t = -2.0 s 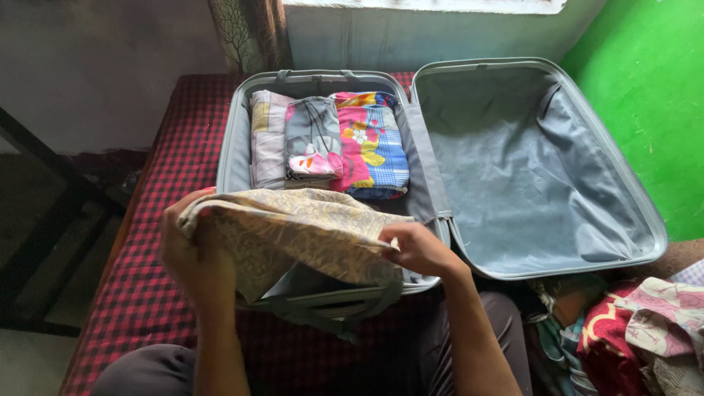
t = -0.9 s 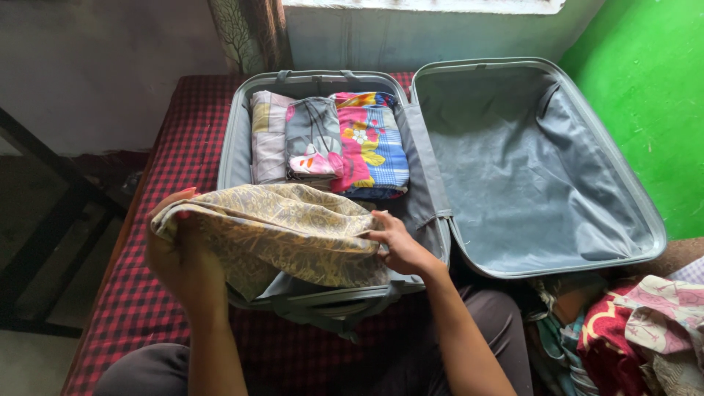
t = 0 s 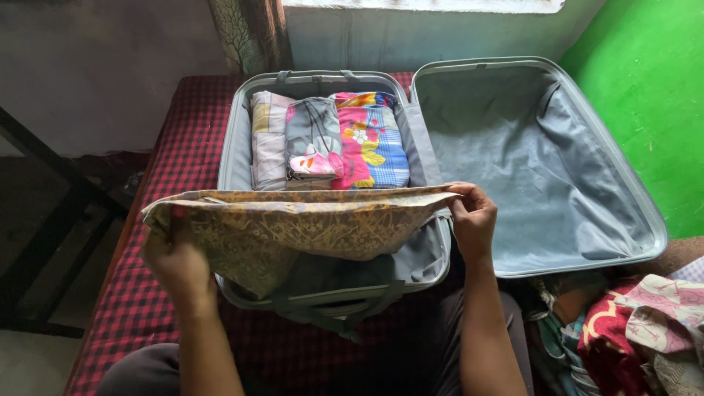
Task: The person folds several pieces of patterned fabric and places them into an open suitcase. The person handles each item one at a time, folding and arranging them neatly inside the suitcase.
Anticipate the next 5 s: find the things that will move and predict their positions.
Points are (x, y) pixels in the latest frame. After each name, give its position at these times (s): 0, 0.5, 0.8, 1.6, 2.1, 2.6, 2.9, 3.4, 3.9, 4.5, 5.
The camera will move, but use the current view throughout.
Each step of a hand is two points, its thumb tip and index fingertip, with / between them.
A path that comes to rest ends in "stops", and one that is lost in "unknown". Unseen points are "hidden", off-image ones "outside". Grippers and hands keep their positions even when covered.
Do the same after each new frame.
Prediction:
beige and gold patterned cloth: (299, 228) (299, 229) (305, 227) (349, 230) (353, 235) (353, 235) (353, 237) (345, 227) (341, 227) (341, 223) (365, 245)
left hand: (178, 208)/(185, 207) (178, 222)/(177, 204) (166, 226)/(183, 204) (238, 211)/(240, 204) (242, 224)/(247, 221) (242, 231)/(243, 225) (245, 243)/(240, 243) (228, 222)/(227, 204) (218, 220)/(219, 209) (204, 215)/(210, 203) (288, 217)/(279, 189)
right hand: (450, 194)/(448, 189) (465, 201)/(454, 190) (476, 193)/(472, 182) (518, 191)/(525, 185) (523, 194)/(536, 190) (523, 192)/(535, 188) (520, 196)/(522, 195) (519, 192)/(515, 190) (518, 196)/(510, 190) (521, 194)/(519, 189) (445, 195)/(437, 186)

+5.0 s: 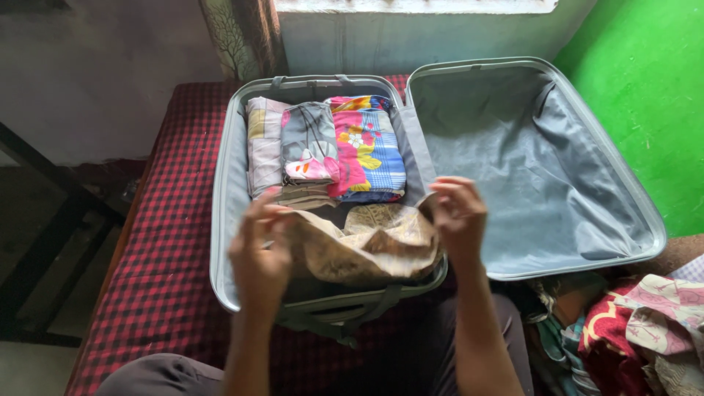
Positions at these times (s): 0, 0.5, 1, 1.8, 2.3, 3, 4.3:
beige and gold patterned cloth: (361, 247) (346, 261) (345, 264) (362, 245) (376, 233) (345, 234) (310, 238)
left hand: (282, 221)/(272, 193) (336, 230)/(329, 201) (335, 235)/(333, 206) (292, 239)/(306, 223) (261, 232)/(267, 206) (262, 218)/(243, 195) (192, 211)/(192, 206)
right hand: (440, 195)/(432, 187) (344, 245)/(348, 229) (357, 235)/(356, 229) (418, 203)/(428, 190) (474, 188)/(485, 179) (429, 210)/(422, 185) (423, 236)/(413, 229)

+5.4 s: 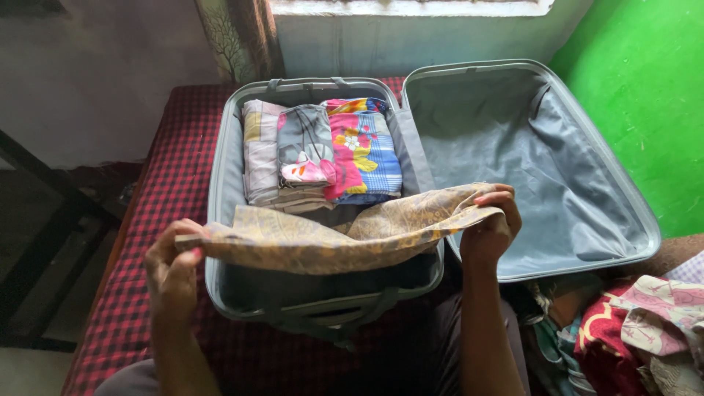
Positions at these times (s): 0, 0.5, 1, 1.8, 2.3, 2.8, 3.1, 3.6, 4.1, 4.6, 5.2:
beige and gold patterned cloth: (336, 242) (353, 277) (354, 286) (355, 286) (356, 290) (357, 291) (358, 291) (355, 287) (355, 288) (356, 286) (366, 278)
left hand: (194, 252)/(206, 242) (314, 256)/(327, 240) (335, 255)/(339, 243) (341, 258)/(345, 245) (335, 265)/(352, 244) (340, 264)/(345, 237) (349, 266)/(345, 239) (346, 247)/(347, 238) (345, 249)/(345, 244) (347, 247)/(346, 240) (388, 266)/(373, 252)
right hand: (483, 207)/(477, 207) (376, 250)/(368, 231) (349, 257)/(348, 215) (356, 246)/(349, 230) (355, 252)/(353, 243) (353, 266)/(350, 250) (355, 262)/(354, 247) (361, 254)/(361, 243) (359, 260)/(358, 248) (361, 249)/(355, 237) (373, 222)/(366, 207)

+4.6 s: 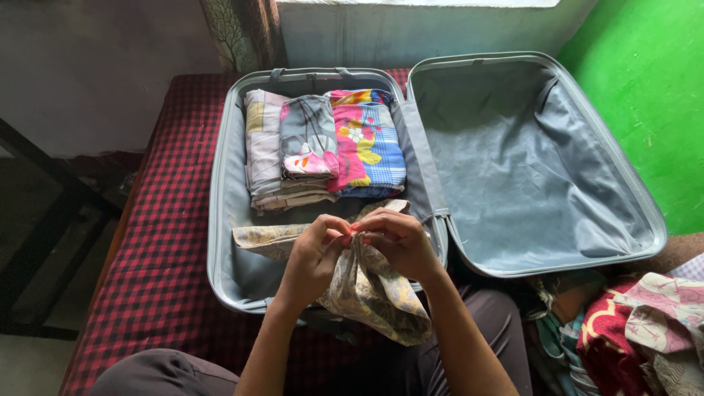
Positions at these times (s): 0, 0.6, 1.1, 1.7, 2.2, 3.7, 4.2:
beige and gold patterned cloth: (356, 278) (367, 271) (346, 220) (358, 213) (358, 216) (364, 218) (363, 220)
left hand: (348, 239)/(347, 231) (390, 259)/(375, 244) (414, 287)/(388, 276) (349, 262)/(339, 248) (356, 277)/(357, 271) (388, 299)/(389, 296) (387, 298)/(386, 296)
right hand: (362, 241)/(356, 228) (375, 214)/(368, 198) (421, 195)/(420, 179) (417, 193)/(417, 182) (416, 196)/(414, 182) (429, 192)/(426, 181) (427, 192)/(426, 181)

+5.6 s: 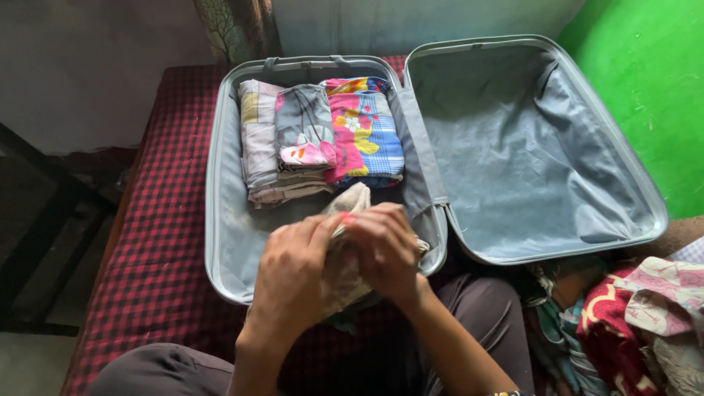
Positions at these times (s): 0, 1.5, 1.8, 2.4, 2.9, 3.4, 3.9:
beige and gold patterned cloth: (343, 259) (203, 261) (208, 262) (226, 270) (233, 268) (240, 268) (262, 289)
left hand: (339, 254)/(334, 222) (114, 252)/(113, 242) (129, 257)/(134, 244) (179, 255)/(161, 239) (189, 263)/(168, 242) (172, 260)/(167, 238) (230, 295)/(243, 258)
right hand: (351, 231)/(353, 220) (359, 237)/(357, 232) (349, 240)/(346, 229) (366, 254)/(349, 256) (337, 243)/(339, 205) (371, 197)/(367, 192) (377, 290)/(355, 273)

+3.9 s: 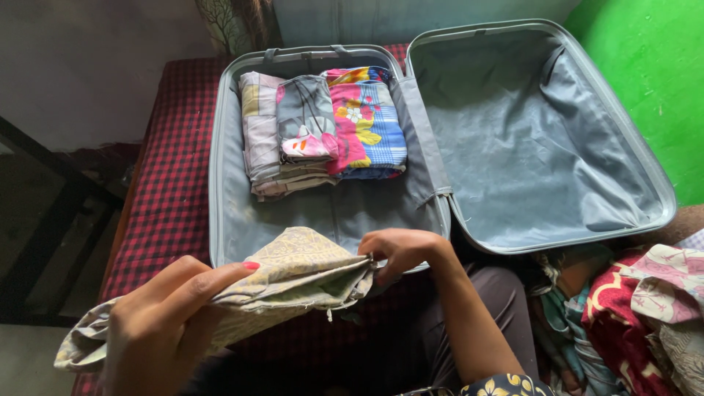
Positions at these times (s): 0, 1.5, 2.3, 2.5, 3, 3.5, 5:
beige and gold patterned cloth: (264, 286) (344, 216) (349, 225) (365, 233) (356, 240) (319, 236) (365, 202)
left hand: (232, 293)/(244, 256) (252, 229)/(248, 193) (343, 238)/(331, 216) (361, 224)/(352, 215) (359, 209)/(362, 202) (380, 229)/(371, 212) (275, 221)/(280, 202)
right hand: (380, 284)/(358, 268) (433, 168)/(445, 153) (415, 187)/(423, 176) (406, 199)/(416, 183) (375, 225)/(385, 211) (382, 220)/(393, 205) (464, 158)/(473, 166)

